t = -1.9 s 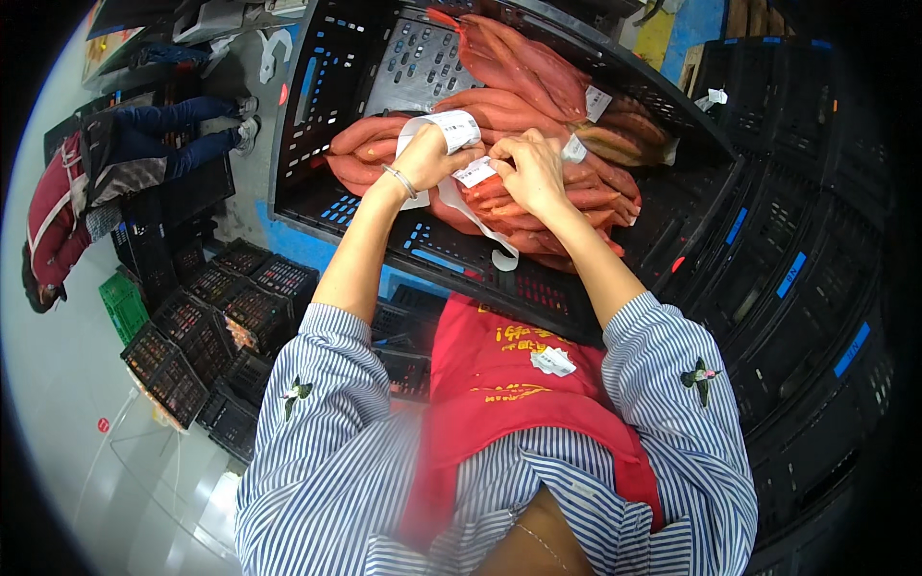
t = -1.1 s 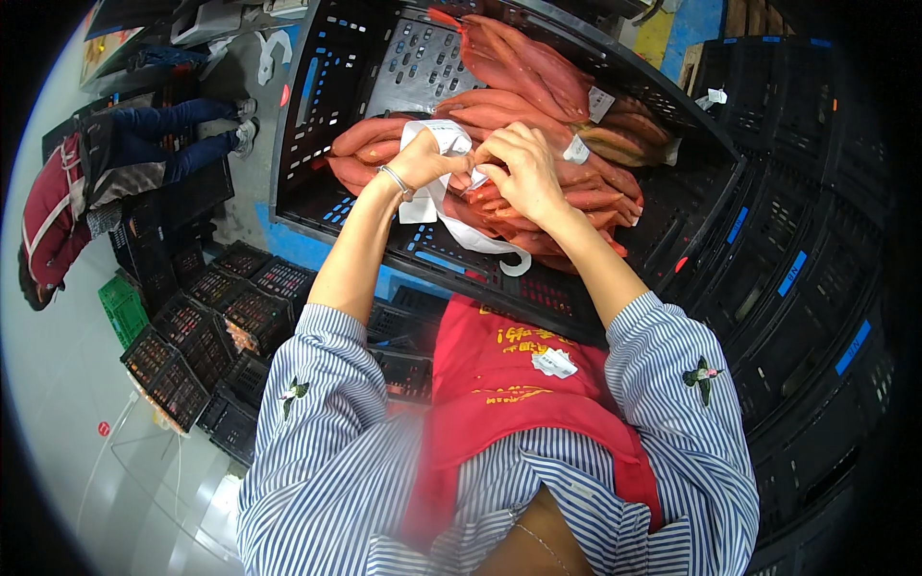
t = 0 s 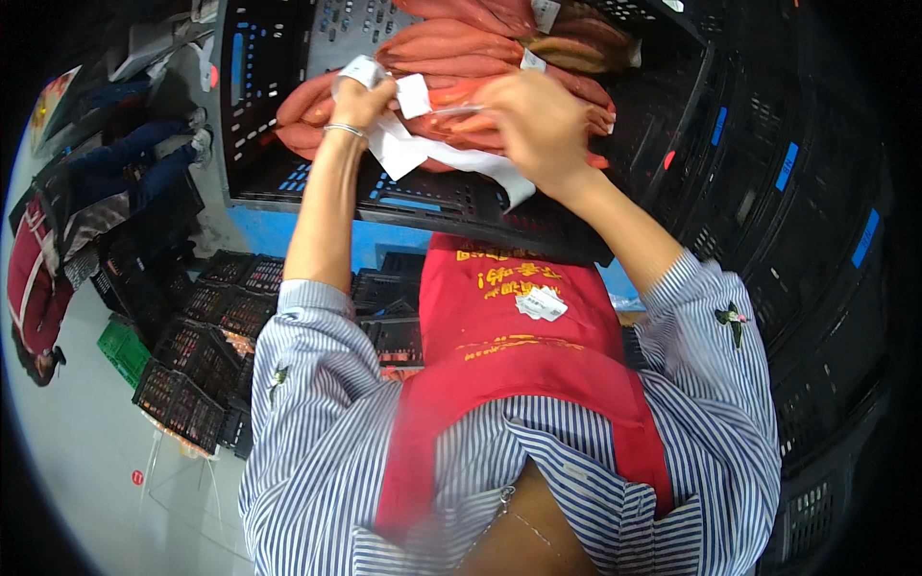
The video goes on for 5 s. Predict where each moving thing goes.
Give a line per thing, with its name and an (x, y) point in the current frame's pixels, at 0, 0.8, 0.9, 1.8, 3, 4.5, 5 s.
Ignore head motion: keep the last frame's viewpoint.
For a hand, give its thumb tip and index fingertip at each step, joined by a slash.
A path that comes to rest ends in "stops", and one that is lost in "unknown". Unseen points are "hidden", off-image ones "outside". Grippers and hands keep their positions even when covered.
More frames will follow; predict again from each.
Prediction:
long white label strip: (399, 150) (243, 151) (276, 138) (464, 36) (488, 31) (338, 140) (379, 160)
left hand: (403, 85)/(398, 83) (190, 138)/(194, 115) (247, 110)/(253, 94) (515, 71)/(519, 72) (526, 70)/(504, 72) (303, 141)/(321, 78) (372, 143)/(374, 137)
right hand: (495, 117)/(502, 114) (567, 98)/(571, 96) (560, 62)/(562, 61) (534, 68)/(546, 52) (535, 70)/(539, 67) (346, 123)/(338, 75) (403, 156)/(398, 137)

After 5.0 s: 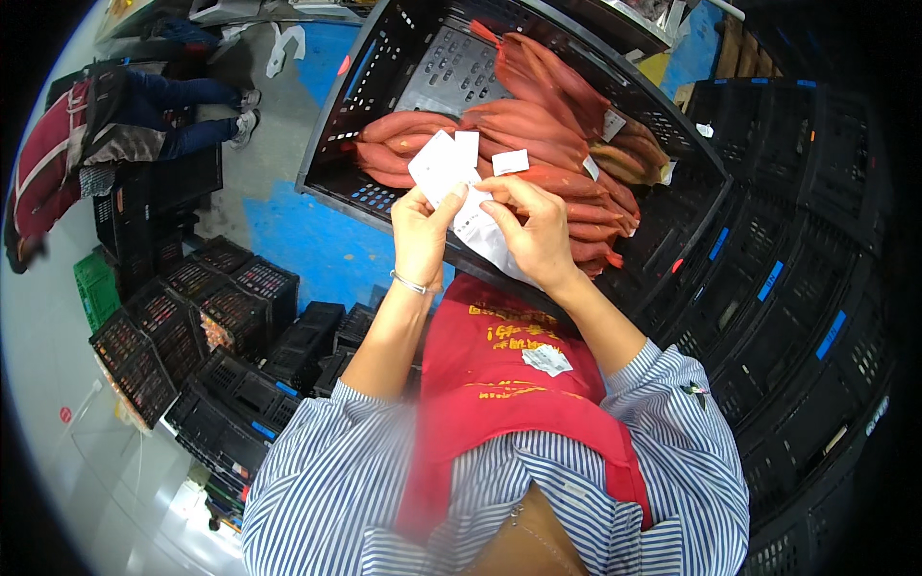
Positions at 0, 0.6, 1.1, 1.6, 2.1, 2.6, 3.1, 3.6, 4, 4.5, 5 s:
long white label strip: (464, 204) (438, 192) (477, 166) (470, 168) (490, 183) (521, 186) (530, 147) (525, 174) (493, 187) (472, 184) (499, 100)
white barcode sticker: (468, 216) (534, 150) (514, 162) (510, 163) hidden hidden hidden hidden (508, 160) stops
white barcode sticker: hidden hidden hidden hidden (488, 168) (532, 182) (613, 159) (589, 166) (584, 166) (585, 167) (587, 142)
left hand: (463, 189)/(463, 184) (412, 166)/(420, 149) (482, 166)/(484, 152) (471, 159)/(477, 146) (477, 146)/(485, 136) (517, 166)/(517, 155) (541, 151)/(539, 144) (536, 153)/(537, 143) (497, 154)/(499, 149) (476, 164)/(479, 154) (521, 133)/(520, 91)
right hand: (487, 208)/(488, 191) (551, 153)/(554, 151) (529, 148)/(533, 148) (521, 159)/(531, 140) (511, 181)/(512, 153) (545, 191)/(554, 186) (621, 148)/(620, 142) (590, 152)/(588, 148) (572, 162)/(582, 141) (589, 160)/(591, 174) (579, 141)/(572, 152)

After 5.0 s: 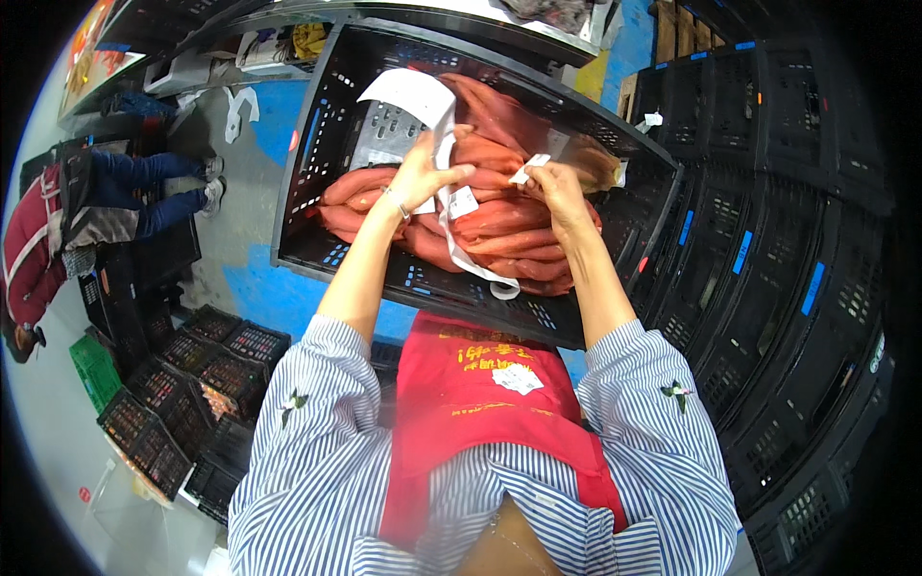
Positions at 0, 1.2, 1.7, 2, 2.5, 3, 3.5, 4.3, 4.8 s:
long white label strip: (442, 144) (464, 472) (456, 452) (446, 422) (442, 465) (449, 514) (391, 477) (420, 290) (352, 255)
red mesh bag of sweet potatoes: (483, 158) (415, 469) (418, 460) (425, 403) (418, 451) (418, 451) (418, 451) hidden hidden
red mesh bag of sweet potatoes: (511, 223) (519, 223) (511, 216) (424, 384) (371, 510) (379, 496) (365, 519) hidden hidden
white barcode sticker: (461, 203) hidden (446, 163) (320, 343) (361, 505) hidden hidden hidden hidden
white barcode sticker: (530, 170) (386, 522) (414, 496) (408, 435) (417, 473) (417, 473) hidden hidden hidden
left hand: (467, 173)/(461, 131) (411, 510)/(394, 483) (417, 480)/(417, 471) (417, 421)/(431, 413) (434, 468)/(428, 453) (443, 514)/(437, 504) (404, 473)/(405, 456) (412, 301)/(399, 238) (349, 210)/(348, 203)
right hand: (524, 168)/(519, 180) (524, 225)/(508, 170) (524, 187)/(517, 127) (443, 347)/(409, 314) (372, 495)/(349, 494) (386, 487)/(375, 490) (419, 471)/(418, 468) (555, 137)/(553, 125) (579, 170)/(580, 169)

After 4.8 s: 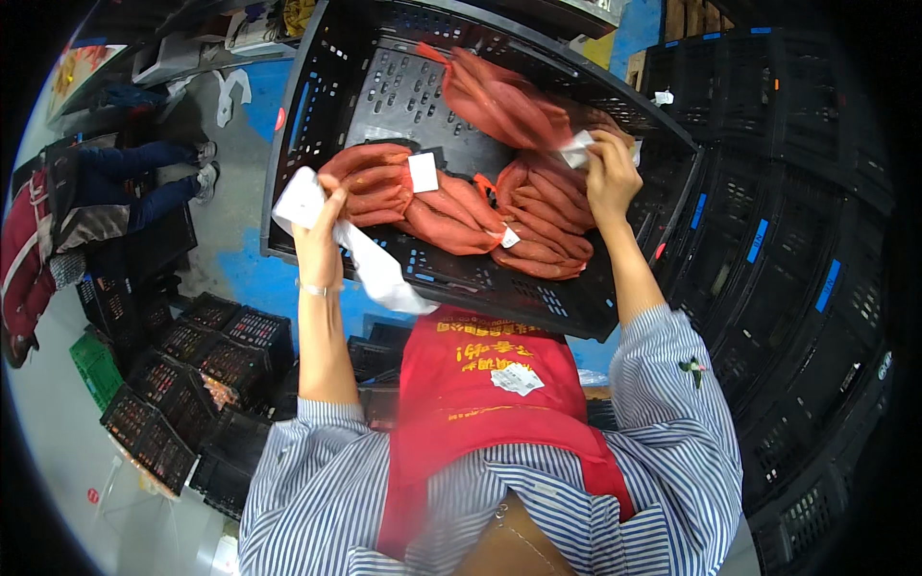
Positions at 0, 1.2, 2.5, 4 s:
long white label strip: (350, 242) (333, 190) (538, 170) (436, 133)
red mesh bag of sweet potatoes: (504, 101) (560, 147) (589, 180) (580, 171)
red mesh bag of sweet potatoes: (369, 183) (369, 183) (497, 132) (499, 149)
left hand: (345, 193)/(345, 185) (395, 160)/(383, 149) (629, 194)/(630, 183) (471, 165)/(463, 160)
right hand: (592, 147)/(594, 146) (634, 187)/(637, 187) (664, 222)/(669, 223) (546, 209)/(566, 189)

